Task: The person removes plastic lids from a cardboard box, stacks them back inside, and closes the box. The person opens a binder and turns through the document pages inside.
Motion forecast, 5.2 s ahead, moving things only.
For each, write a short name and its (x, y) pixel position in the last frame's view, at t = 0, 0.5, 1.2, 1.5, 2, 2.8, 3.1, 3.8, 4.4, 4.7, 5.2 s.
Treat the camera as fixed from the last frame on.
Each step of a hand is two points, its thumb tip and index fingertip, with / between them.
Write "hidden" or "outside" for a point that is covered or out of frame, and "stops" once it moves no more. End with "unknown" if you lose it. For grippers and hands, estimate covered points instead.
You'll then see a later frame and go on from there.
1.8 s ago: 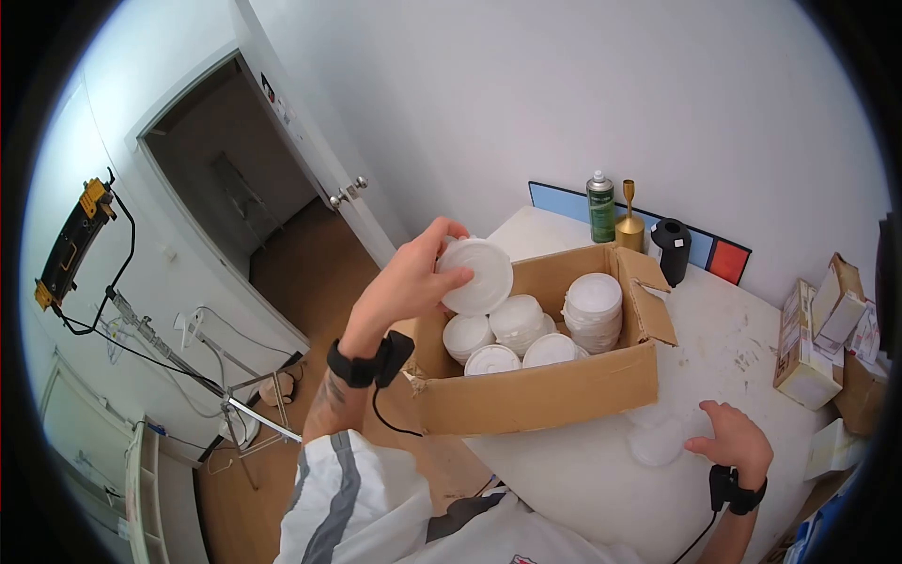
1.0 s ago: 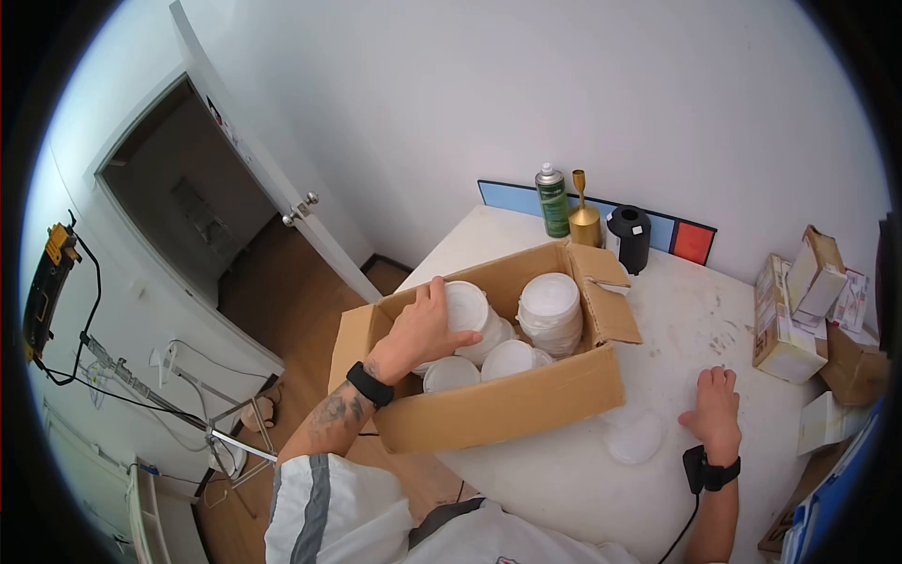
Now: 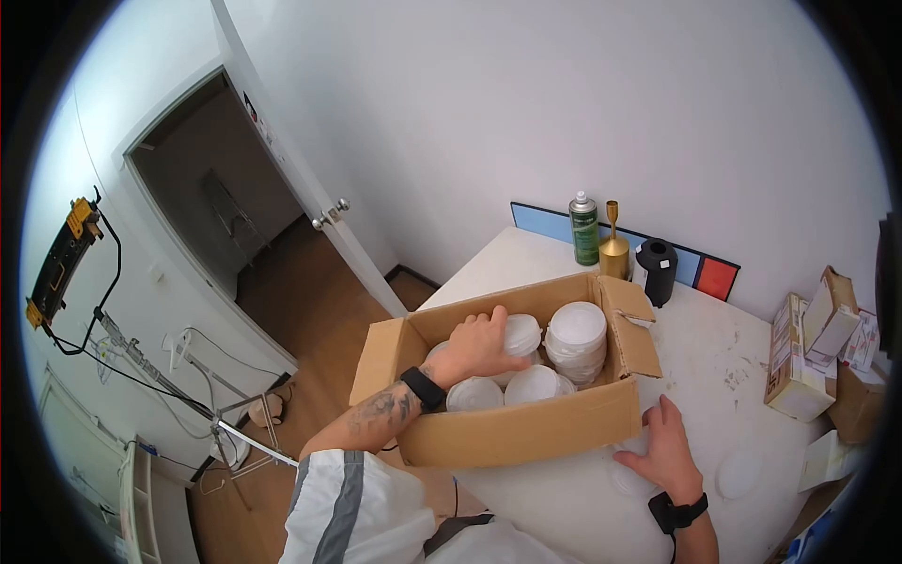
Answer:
round white plastic lid: (517, 334) (511, 335) (504, 337) (495, 341) stops
round white plastic lid: hidden (660, 416) (683, 397) (624, 447) (527, 352) (536, 379) (540, 389) stops
round white plastic lid: hidden (660, 416) (687, 401) (640, 456) (662, 435) (621, 398) (442, 344) (452, 369) stops
round white plastic lid: (630, 474) (630, 474) (630, 474) (630, 474) (630, 474) (630, 474) (630, 474) (618, 467) (650, 455) (552, 466) (544, 479)
left hand: (525, 367)/(497, 321) (517, 363)/(491, 319) (521, 356)/(495, 312) (584, 454)/(608, 413) (508, 342)/(516, 326) (536, 372)/(553, 331) (421, 338)/(434, 322) (448, 383)/(452, 359) (454, 383)/(462, 354) (446, 385)/(453, 355) (394, 358)/(389, 331)
right hand: (631, 451)/(650, 421) (649, 437)/(670, 409) (669, 424)/(702, 395) (601, 479)/(647, 449) (626, 466)/(666, 427) (604, 408)/(633, 377) (581, 464)/(598, 406) (618, 485)/(634, 438) (669, 468)/(673, 452) (647, 460)/(653, 448) (515, 499)/(496, 478)

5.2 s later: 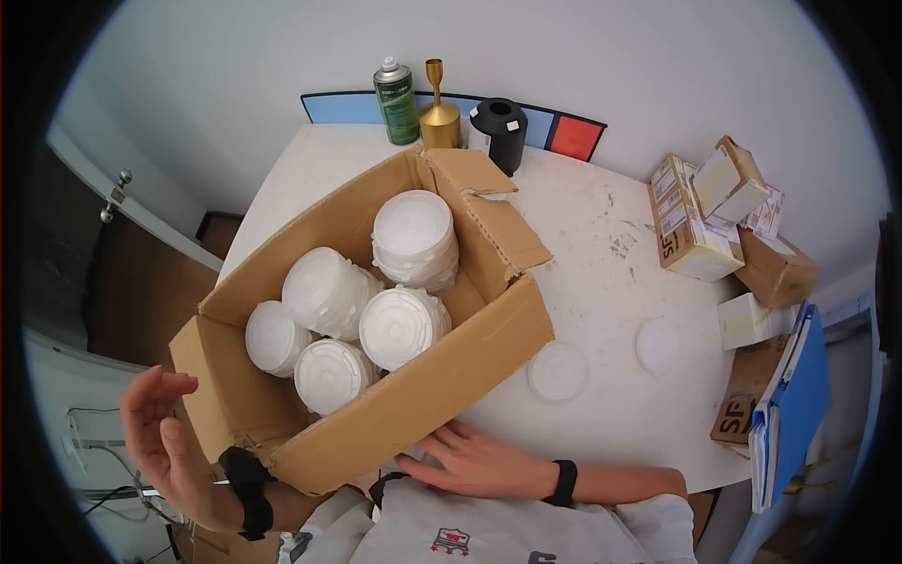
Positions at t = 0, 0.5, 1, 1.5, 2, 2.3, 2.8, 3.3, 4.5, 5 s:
round white plastic lid: (455, 436) (453, 449) (554, 368) (530, 393) (413, 486) (161, 323) (265, 345) (267, 334) stops
round white plastic lid: (557, 371) (557, 371) (557, 371) (538, 396) (464, 445) (394, 331) (298, 395) (311, 383) (323, 379) (323, 379)
round white plastic lid: (660, 345) (660, 345) (660, 345) (660, 345) (660, 345) (660, 345) (660, 345) (660, 345) (576, 302) (386, 329)
left hand: (186, 407)/(167, 357) (220, 419)/(210, 385) (226, 411)/(217, 379) (234, 431)/(211, 392) (379, 524)/(370, 444) (153, 367)/(131, 322) (270, 393)/(251, 361) (264, 379)/(265, 324) (306, 409)/(292, 375) (282, 395)/(265, 378)
right hand: (436, 469)/(400, 458) (470, 450)/(464, 432) (544, 396)/(574, 338) (528, 423)/(544, 362) (426, 478)/(447, 401) (378, 368)/(361, 354) (324, 498)/(299, 426) (317, 468)/(325, 387) (516, 376)/(590, 254) (374, 364)/(383, 299)

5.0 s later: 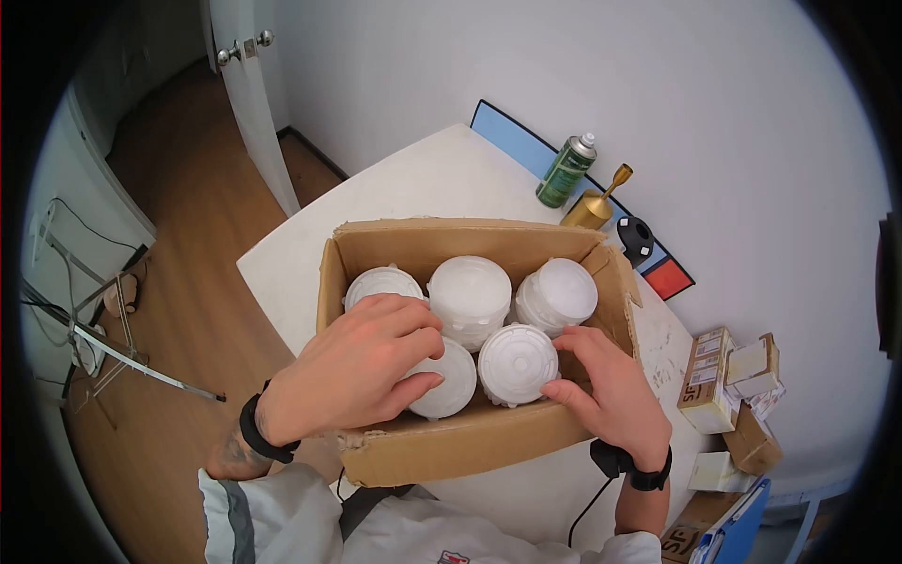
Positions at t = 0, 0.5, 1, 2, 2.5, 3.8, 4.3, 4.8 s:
brown cardboard box with shipping labels: (472, 350) (472, 350) (472, 350) (472, 350) (472, 350) (551, 381) (589, 415) (589, 408)
left hand: (427, 381)/(427, 358) (446, 353)/(447, 304) (495, 310)/(496, 288) (433, 398)/(440, 385) (431, 400)/(454, 348) (457, 421)/(445, 321) (484, 322)/(497, 299) (563, 267)/(553, 234)
right hand: (540, 393)/(562, 345) (533, 436)/(577, 380) (549, 447)/(591, 398) (546, 440)/(588, 396) (543, 444)/(585, 399) (678, 395)/(650, 377) (713, 413)/(703, 388) (685, 427)/(703, 402)

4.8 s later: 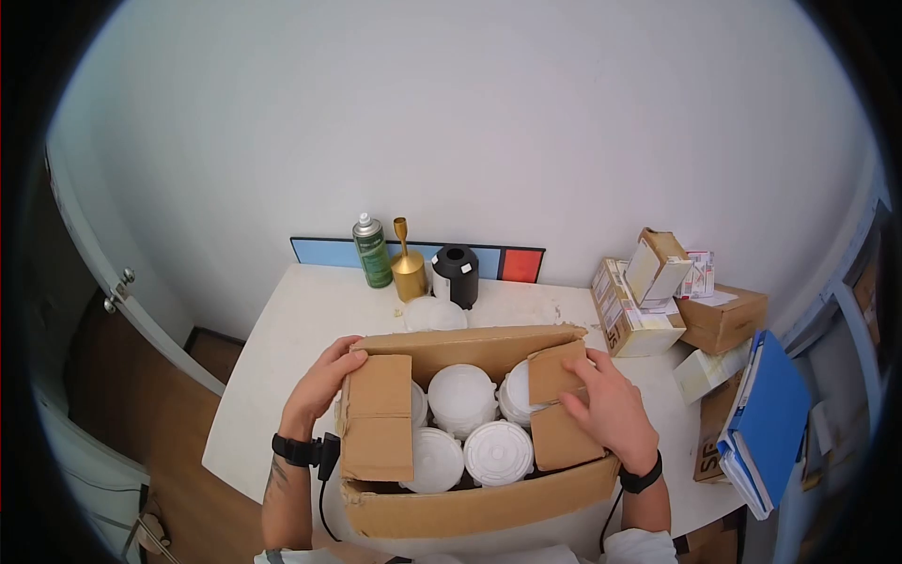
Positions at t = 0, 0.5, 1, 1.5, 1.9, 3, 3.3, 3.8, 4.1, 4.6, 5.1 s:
brown cardboard box with shipping labels: (476, 431) (482, 443) (474, 429) (480, 432) (398, 445) (260, 410) (255, 400) (282, 426) (303, 448) (352, 479) (299, 501)
stack of translucent plastic lids: (434, 316) (434, 316) (434, 316) hidden hidden (427, 331) (414, 324) (434, 372) (524, 404) (568, 390) (301, 493)
left hand: (359, 352)/(350, 328) (337, 396)/(354, 391) (325, 384)/(361, 363) (361, 444)/(380, 418) (365, 563)/(319, 501) (219, 505)/(190, 450) (218, 474)/(183, 435) (170, 427)/(174, 414) (236, 461)/(217, 422) outside/(370, 560) (271, 551)/(262, 490)
right hand: (566, 398)/(574, 363) (598, 482)/(638, 432) (568, 412)/(590, 353) (568, 416)/(613, 393) (405, 525)/(457, 464) (392, 375)/(403, 338) (410, 346)/(421, 312) (440, 390)/(449, 352) (523, 427)/(536, 385) (601, 422)/(546, 360) (327, 539)/(294, 462)

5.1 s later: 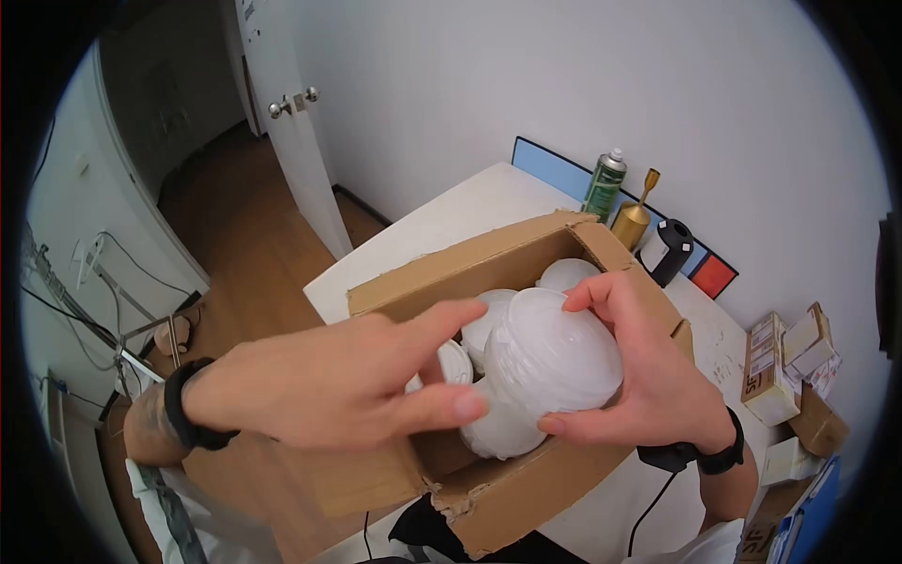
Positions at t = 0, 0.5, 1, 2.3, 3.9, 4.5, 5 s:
brown cardboard box with shipping labels: (514, 381) (514, 381) (514, 381) (514, 381) (514, 381) (507, 344) (475, 297)
stack of translucent plastic lids: (554, 355) (508, 337) (473, 327) (428, 309) (434, 380) (401, 333) (401, 333)
left hand: (469, 425)/(473, 332) (496, 323)/(501, 298) (430, 332)/(457, 291) (423, 305)/(419, 286) (422, 401)/(432, 365) (287, 351)/(328, 346) (280, 234)/(327, 207)
right hand: (548, 434)/(572, 311) (500, 394)/(542, 315) (579, 303)/(621, 255) (534, 385)/(536, 342) (514, 425)/(518, 381) (576, 413)/(659, 314) (587, 337)/(600, 304)

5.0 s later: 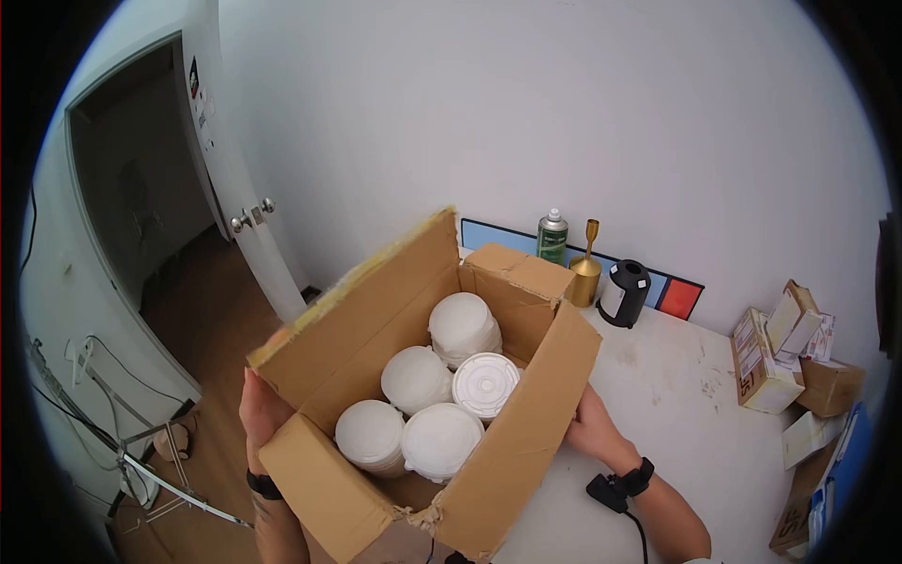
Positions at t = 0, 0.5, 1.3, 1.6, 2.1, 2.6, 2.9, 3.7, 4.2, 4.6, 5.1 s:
brown cardboard box with shipping labels: (430, 395) (447, 400) (439, 422) (444, 416) (458, 433) (444, 424) (434, 415) (439, 375) (446, 354) (421, 345) (421, 345)
left hand: (250, 365)/(285, 337) (306, 433)/(346, 393) (285, 414)/(296, 387) (312, 421)/(290, 386) (329, 482)/(333, 447) (310, 457)/(336, 437) (285, 462)/(312, 419) (396, 427)/(346, 368) (404, 387)/(358, 343) (840, 473)/(816, 475) (839, 469)/(822, 468)
right hand: (552, 403)/(560, 370) (580, 241)/(535, 252) (569, 265)/(514, 291) (544, 292)/(500, 325) (579, 295)/(569, 305) (574, 353)/(586, 299) (529, 344)/(532, 303) (482, 423)/(499, 379) (707, 526)/(740, 468) unknown

